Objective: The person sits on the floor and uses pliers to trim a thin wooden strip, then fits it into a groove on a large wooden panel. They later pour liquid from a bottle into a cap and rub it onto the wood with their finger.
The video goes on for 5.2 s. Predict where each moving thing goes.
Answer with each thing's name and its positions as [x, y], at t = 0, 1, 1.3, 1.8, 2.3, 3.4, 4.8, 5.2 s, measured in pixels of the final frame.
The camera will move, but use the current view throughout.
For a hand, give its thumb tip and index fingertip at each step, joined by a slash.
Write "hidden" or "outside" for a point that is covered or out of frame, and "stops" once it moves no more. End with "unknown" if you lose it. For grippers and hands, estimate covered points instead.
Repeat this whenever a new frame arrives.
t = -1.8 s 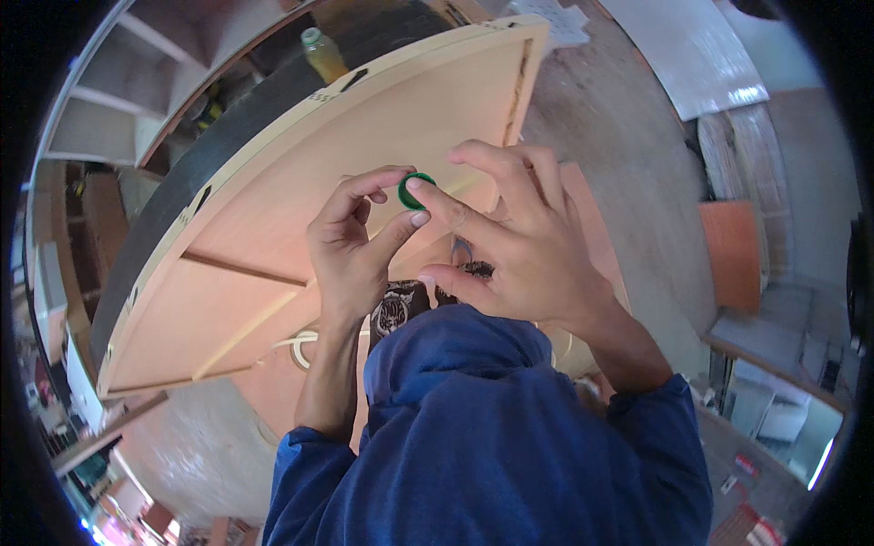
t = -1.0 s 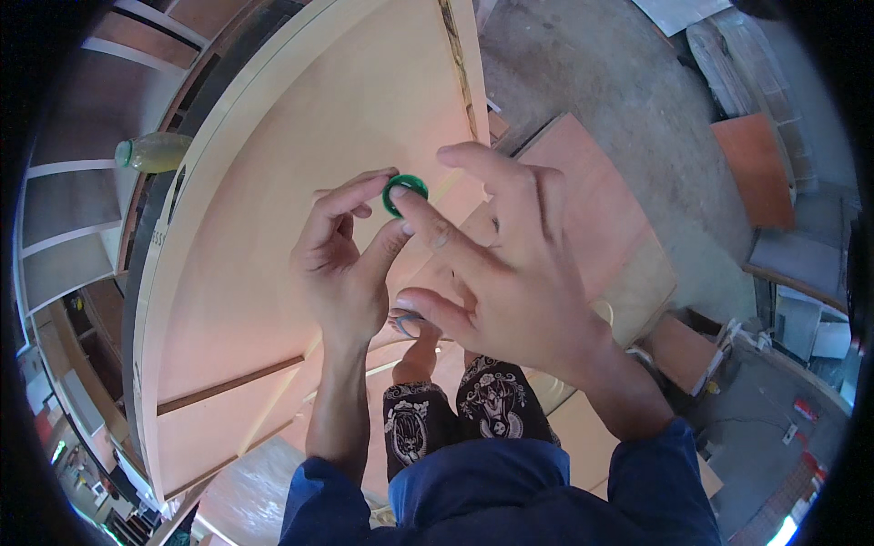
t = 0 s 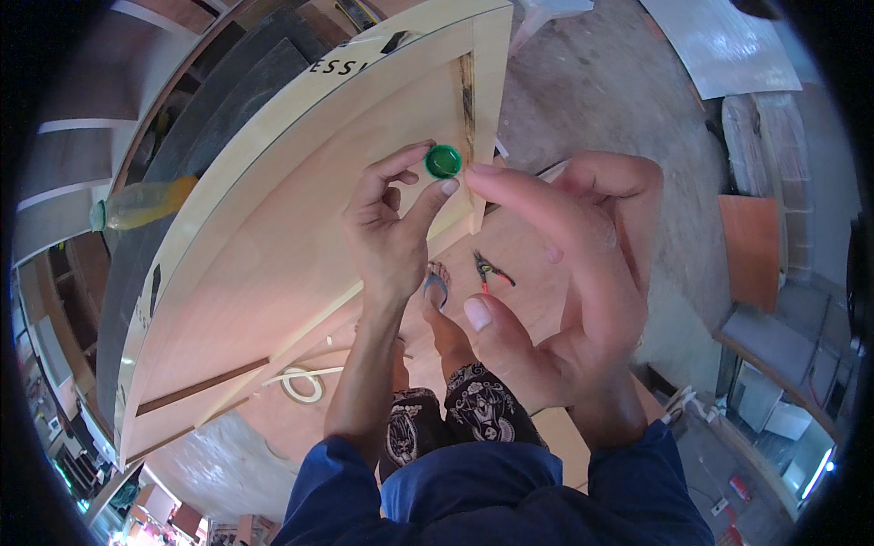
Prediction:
green plastic bottle cap: [442, 161] [308, 321] [300, 355] [315, 368] [336, 361] [334, 360] [393, 200] [402, 190]
left hand: [452, 188]/[425, 154] [347, 350]/[266, 300] [331, 381]/[265, 338] [345, 388]/[286, 352] [366, 385]/[306, 343] [364, 385]/[306, 345] [402, 227]/[375, 186] [413, 218]/[385, 178]
right hand: [483, 292]/[482, 169] [514, 160]/[449, 94] [525, 123]/[462, 62] [458, 151]/[405, 89] [441, 139]/[399, 95] [496, 119]/[470, 56] [414, 295]/[396, 208] [443, 274]/[423, 176]

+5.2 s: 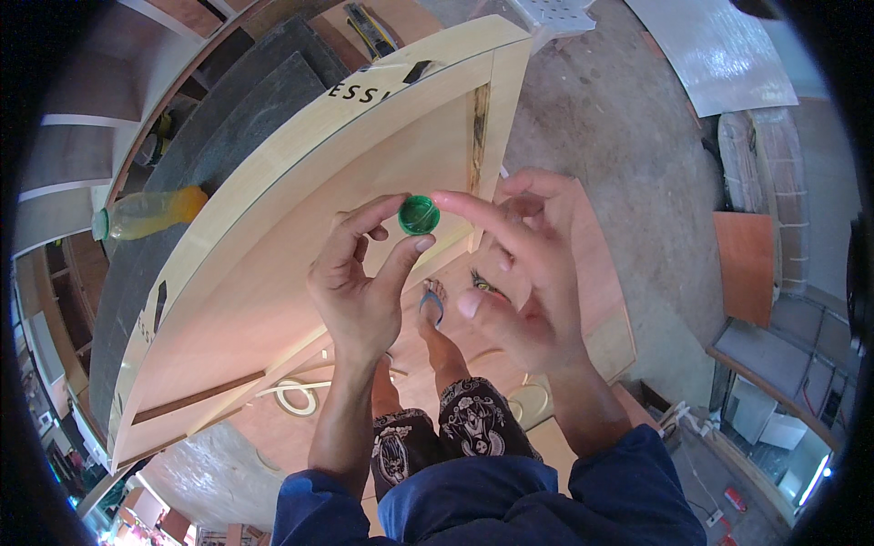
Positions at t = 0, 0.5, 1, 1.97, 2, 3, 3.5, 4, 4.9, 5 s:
green plastic bottle cap: [418, 214] [416, 216] [363, 337] [330, 326] [334, 316] [346, 263] [352, 253] [389, 249] [383, 245] [380, 243]
left hand: [427, 243]/[402, 203] [426, 247]/[395, 205] [407, 354]/[321, 313] [355, 347]/[300, 307] [356, 338]/[303, 299] [366, 293]/[329, 259] [370, 281]/[334, 252] [404, 270]/[367, 242] [394, 267]/[364, 240] [393, 262]/[361, 234]
right hand: [461, 301]/[445, 205] [473, 302]/[459, 215] [514, 176]/[442, 113] [498, 179]/[436, 122] [488, 185]/[420, 128] [360, 336]/[344, 259] [370, 338]/[361, 242] [447, 304]/[428, 215] [458, 310]/[388, 246] [468, 295]/[389, 235]

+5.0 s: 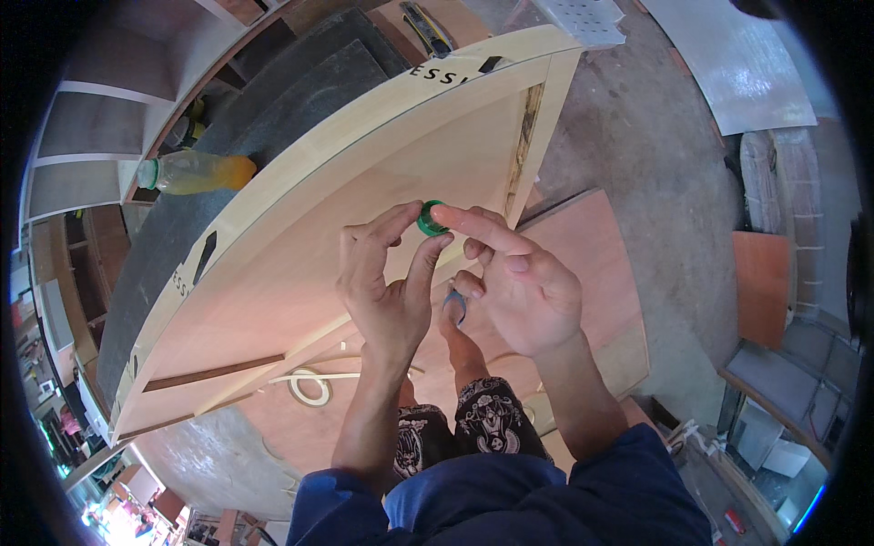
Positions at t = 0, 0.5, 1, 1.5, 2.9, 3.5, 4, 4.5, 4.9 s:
green plastic bottle cap: [433, 218] [423, 209] [348, 319] [287, 335] [302, 320] [316, 276] [325, 290] [357, 244] [360, 227]
left hand: [442, 238]/[417, 208] [436, 236]/[401, 202] [370, 340]/[322, 300] [305, 354]/[268, 319] [316, 336]/[283, 312] [331, 301]/[301, 267] [337, 306]/[311, 275] [367, 259]/[339, 237] [375, 253]/[334, 226]
right hand: [517, 264]/[442, 211] [492, 276]/[459, 196] [524, 176]/[449, 128] [500, 166]/[396, 153] [557, 140]/[483, 112] [366, 347]/[347, 260] [365, 346]/[336, 292] [426, 276]/[375, 244] [449, 233]/[387, 209]

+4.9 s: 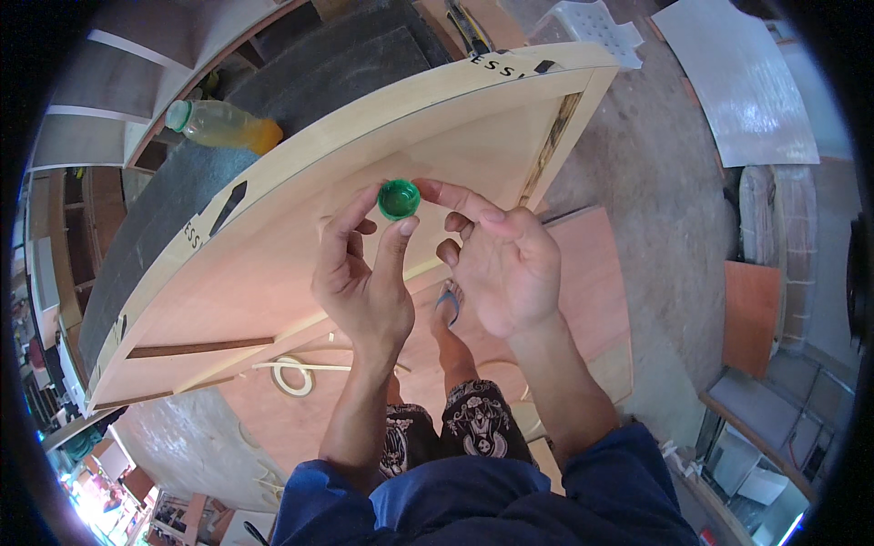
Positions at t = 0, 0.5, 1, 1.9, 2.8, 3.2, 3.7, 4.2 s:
green plastic bottle cap: [399, 199] [351, 352] [330, 362] [274, 390] [301, 385] [201, 372] [128, 324] [85, 275]
left hand: [410, 227]/[373, 195] [377, 396]/[318, 324] [350, 386]/[306, 341] [291, 410]/[256, 372] [313, 409]/[282, 362] [210, 408]/[190, 343] [144, 371]/[134, 283] [70, 355]/[114, 198]
right hand: [495, 211]/[431, 184] [523, 175]/[447, 140] [608, 144]/[520, 111] [502, 190]/[524, 127] [451, 190]/[424, 175] [504, 160]/[448, 136] [522, 127]/[507, 90] [408, 244]/[504, 176]

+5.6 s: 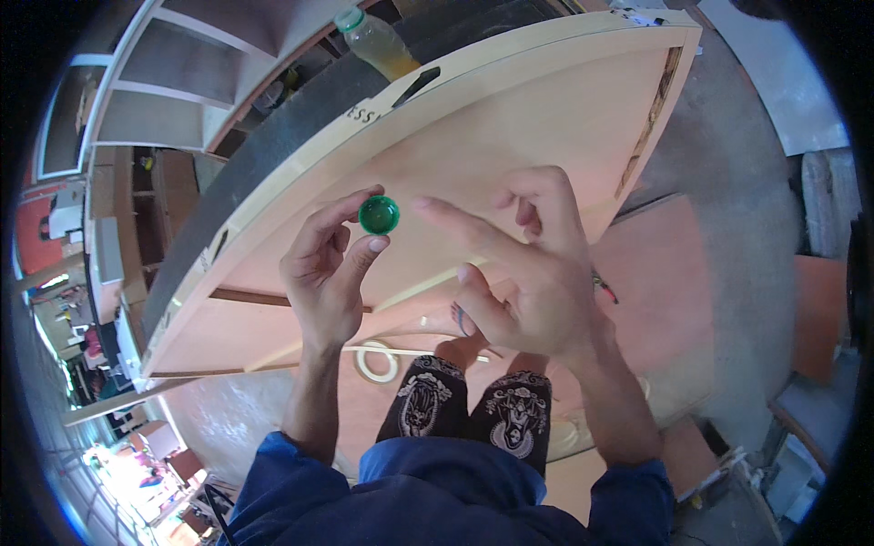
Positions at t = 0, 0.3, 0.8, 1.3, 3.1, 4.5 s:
green plastic bottle cap: [378, 214] [397, 238] [427, 211] [433, 175] [236, 322] [413, 150]
left hand: [383, 240]/[363, 196] [399, 262]/[393, 214] [422, 231]/[421, 193] [437, 192]/[427, 158] [242, 331]/[220, 315] [406, 174]/[409, 125]
right hand: [479, 265]/[435, 208] [478, 261]/[401, 241] [486, 253]/[436, 213] [463, 234]/[444, 185] [611, 86]/[502, 83] [460, 209]/[447, 131]

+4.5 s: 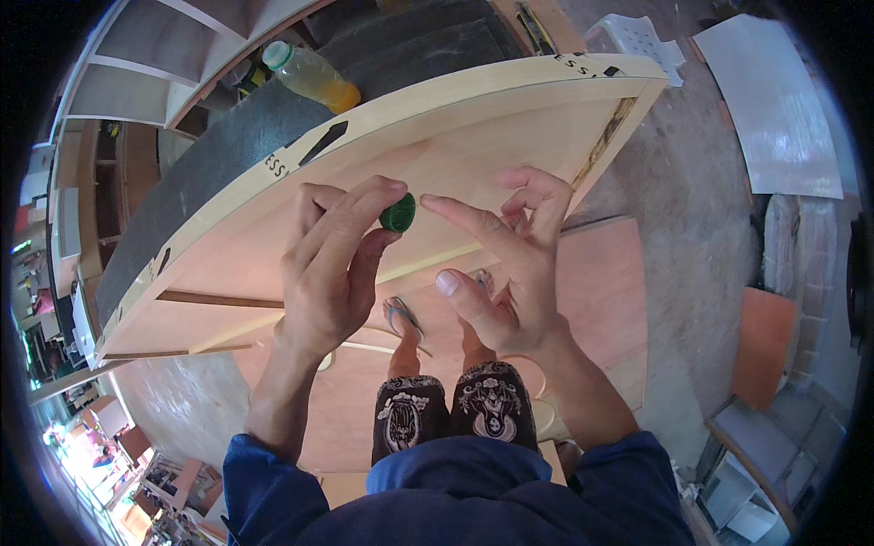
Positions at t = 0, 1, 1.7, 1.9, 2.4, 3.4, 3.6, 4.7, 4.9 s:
green plastic bottle cap: [397, 212] [388, 210] [355, 228] [346, 245] [178, 347] [184, 361] [191, 361] [164, 398] [174, 394]
left hand: [386, 230]/[398, 188] [382, 231]/[394, 185] [372, 252]/[334, 219] [363, 269]/[321, 232] [192, 391]/[136, 306] [187, 380]/[163, 337] [197, 386]/[170, 340] [166, 416]/[145, 381] [176, 414]/[154, 374]
right hand: [441, 286]/[439, 201] [414, 304]/[405, 214] [422, 303]/[403, 215] [406, 314]/[391, 234] [396, 242]/[372, 193] [519, 174]/[458, 142] [532, 158]/[489, 121] [629, 130]/[568, 103] [515, 156]/[460, 140]

